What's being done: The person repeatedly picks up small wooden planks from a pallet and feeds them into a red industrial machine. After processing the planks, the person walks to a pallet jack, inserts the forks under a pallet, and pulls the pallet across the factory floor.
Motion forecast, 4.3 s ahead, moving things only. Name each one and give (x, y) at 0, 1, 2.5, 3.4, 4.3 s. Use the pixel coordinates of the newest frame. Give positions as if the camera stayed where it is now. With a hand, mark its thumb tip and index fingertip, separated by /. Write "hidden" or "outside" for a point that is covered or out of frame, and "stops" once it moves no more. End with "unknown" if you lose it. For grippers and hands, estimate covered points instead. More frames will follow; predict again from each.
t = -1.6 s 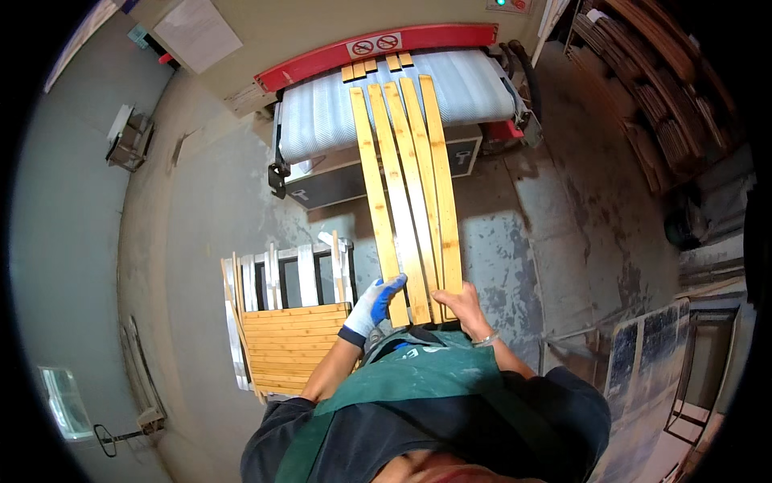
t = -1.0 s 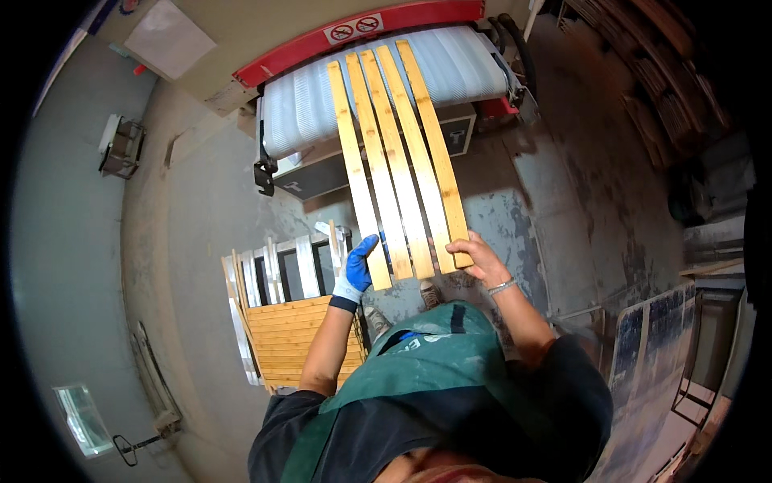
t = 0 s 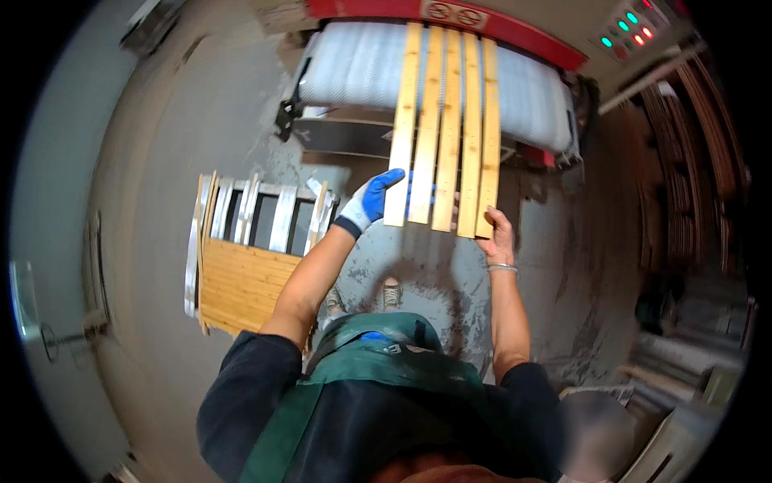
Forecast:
bunch of wooden planks: hidden (264, 270) (345, 254) (431, 244) (444, 196)
left hand: (398, 171)/(420, 174) (301, 385)/(309, 379) (366, 328)/(378, 320) (387, 334)/(388, 335) (384, 269)/(399, 269)
right hand: (491, 208)/(469, 192) (308, 279)/(318, 279) (374, 390)/(399, 362) (412, 347)/(413, 341) (451, 303)/(448, 284)

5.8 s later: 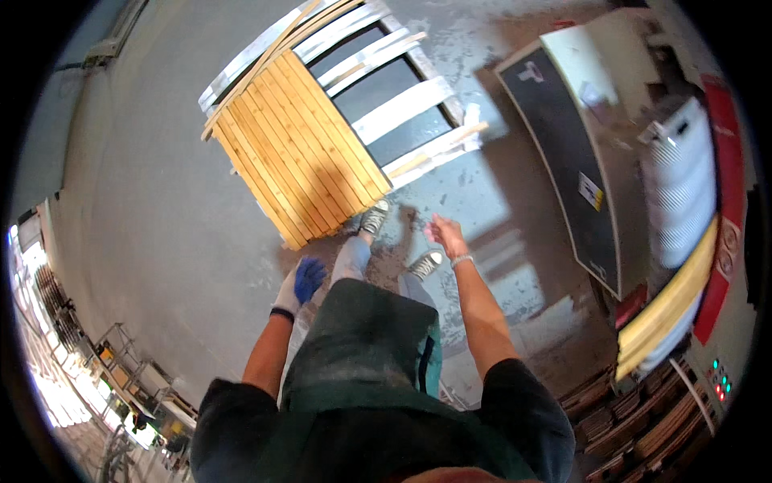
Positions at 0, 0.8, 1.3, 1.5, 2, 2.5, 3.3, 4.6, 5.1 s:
bunch of wooden planks: (341, 123) (339, 140) (440, 236) (539, 285) (610, 398) (615, 374) (638, 342) (661, 295) (694, 277)
left hand: (304, 260)/(320, 258) (303, 273)/(312, 272) (437, 278)/(446, 277) (496, 341)/(501, 325) (558, 401)/(554, 385) (516, 391)/(513, 385) (555, 344)/(553, 333) (616, 260)/(617, 273) (307, 279)/(321, 278)
right hand: (433, 215)/(430, 221) (360, 189)/(378, 200) (439, 360)/(460, 339) (455, 386)/(478, 358) (461, 423)/(477, 407) (502, 408)/(508, 394) (557, 388)/(559, 379) (615, 357)/(610, 326) (433, 234)/(427, 238)

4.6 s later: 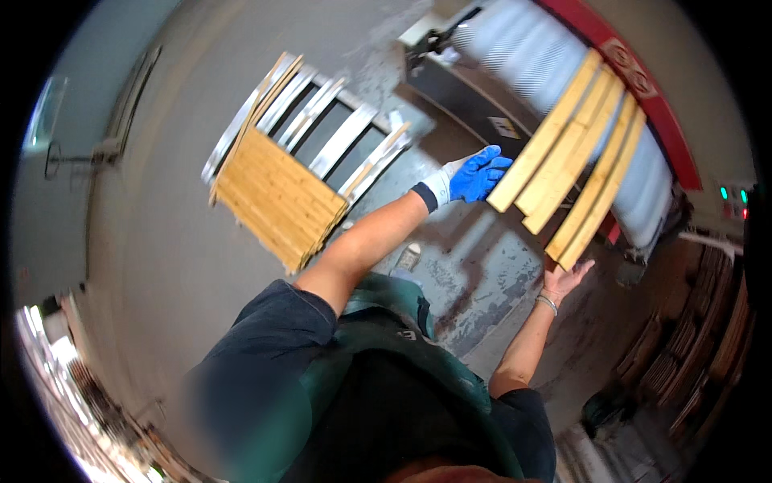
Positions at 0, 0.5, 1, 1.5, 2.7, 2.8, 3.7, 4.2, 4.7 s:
bunch of wooden planks: (574, 157) (599, 116) (599, 116) (599, 116) (599, 116) (599, 116) (599, 116) hidden hidden
bunch of wooden planks: hidden (293, 168) (284, 163) (280, 181) (494, 257) (497, 246) (541, 204) (556, 179) (554, 160)
left hand: (487, 149)/(508, 164) (299, 275)/(310, 273) (296, 317)/(304, 315) (292, 274)/(293, 267) (458, 267)/(463, 248) (424, 280)/(443, 263) (443, 228)/(449, 227) (467, 192)/(476, 200) (493, 171)/(504, 179)
right hand: (590, 257)/(569, 230) (386, 218)/(386, 224) (322, 185)/(334, 184) (325, 200)/(341, 200) (411, 315)/(417, 300) (417, 302)/(424, 290) (477, 281)/(480, 267) (511, 262)/(508, 241) (545, 241)/(533, 215)

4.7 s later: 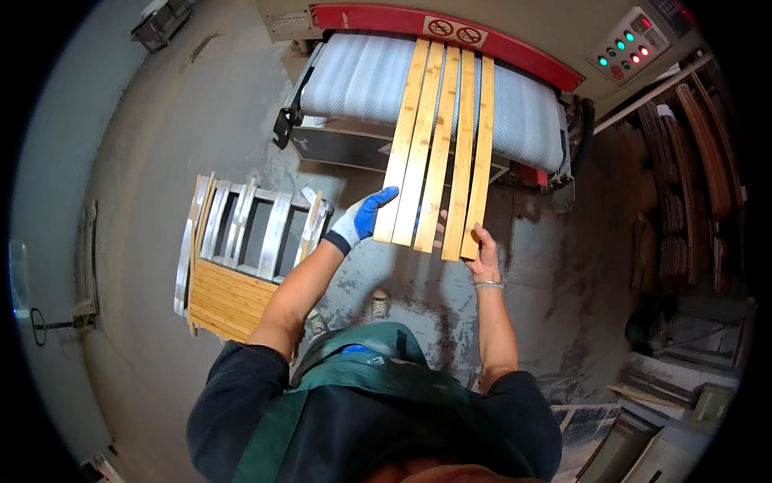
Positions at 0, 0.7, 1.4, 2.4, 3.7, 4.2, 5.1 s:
bunch of wooden planks: (442, 147) (444, 66) (444, 66) (444, 66) (444, 66) hidden hidden
bunch of wooden planks: hidden (229, 277) (220, 284) (225, 295) (413, 212) (432, 179) (423, 150)
left hand: (393, 191)/(411, 192) (303, 280)/(321, 272) (303, 413)/(312, 409) (308, 315)/(323, 308) (352, 290)/(362, 283) (354, 250)/(368, 248) (370, 188)/(389, 188)
right hand: (477, 223)/(457, 207) (451, 249)/(441, 251) (279, 291)/(287, 283) (330, 363)/(350, 335) (399, 311)/(402, 298) (427, 286)/(422, 269) (471, 210)/(441, 198)

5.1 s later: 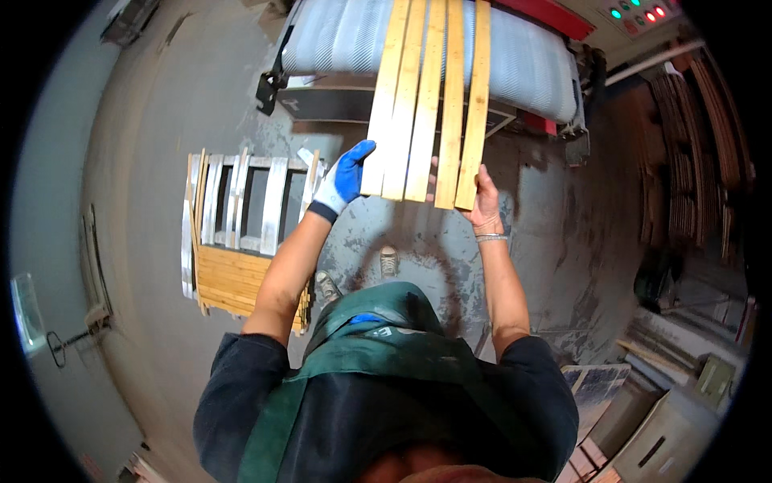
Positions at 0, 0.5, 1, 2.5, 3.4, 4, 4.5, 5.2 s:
bunch of wooden planks: (429, 99) (439, 88) (446, 27) (446, 27) (446, 27) hidden hidden hidden
bunch of wooden planks: hidden hidden (249, 261) (306, 225) (416, 162) (422, 136) (424, 110) (425, 88)
left hand: (371, 144)/(392, 141) (326, 193)/(349, 185) (306, 358)/(311, 352) (319, 273)/(330, 266) (374, 267)/(369, 281) (376, 231)/(369, 242) (355, 187)/(367, 181) (371, 130)/(396, 132)
right hand: (484, 163)/(450, 149) (496, 178)/(474, 171) (307, 262)/(314, 260) (347, 341)/(367, 305) (402, 291)/(406, 283) (419, 261)/(417, 247) (438, 228)/(431, 210) (470, 170)/(450, 156)

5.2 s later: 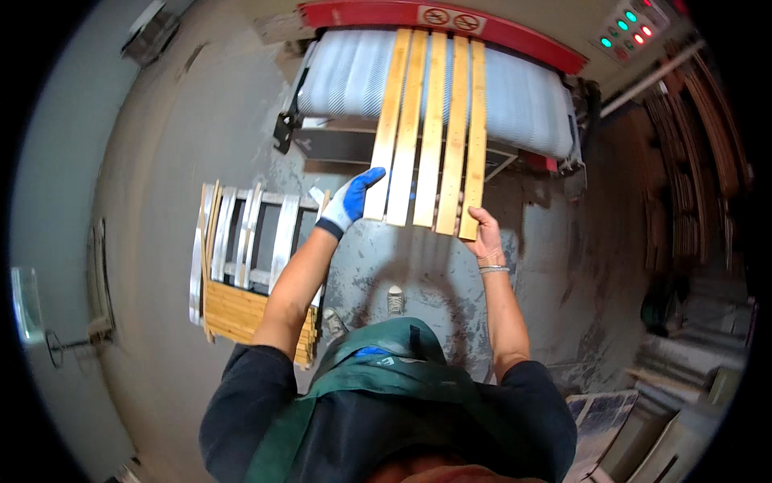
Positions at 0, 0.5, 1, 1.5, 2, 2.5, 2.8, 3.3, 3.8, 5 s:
bunch of wooden planks: (431, 130) (444, 48) (444, 48) (444, 48) (444, 48) (444, 48) (444, 48) (444, 48) (444, 48) hidden
bunch of wooden planks: hidden hidden (258, 299) (257, 299) (277, 320) (311, 259) (398, 245) (417, 209) (422, 180) (437, 132)
left hand: (381, 170)/(404, 172) (343, 234)/(361, 226) (314, 389)/(319, 388) (320, 396)/(325, 392) (307, 327)/(320, 321) (352, 308)/(360, 305) (385, 288)/(392, 275) (388, 306)/(386, 314) (384, 275)/(376, 284) (372, 183)/(389, 183)
right hand: (473, 207)/(455, 194) (485, 212)/(468, 210) (315, 303)/(321, 300) (291, 312)/(298, 299) (319, 353)/(334, 341) (368, 378)/(388, 347) (384, 359)/(390, 346) (404, 324)/(405, 317) (407, 297)/(412, 285) (468, 212)/(448, 204)

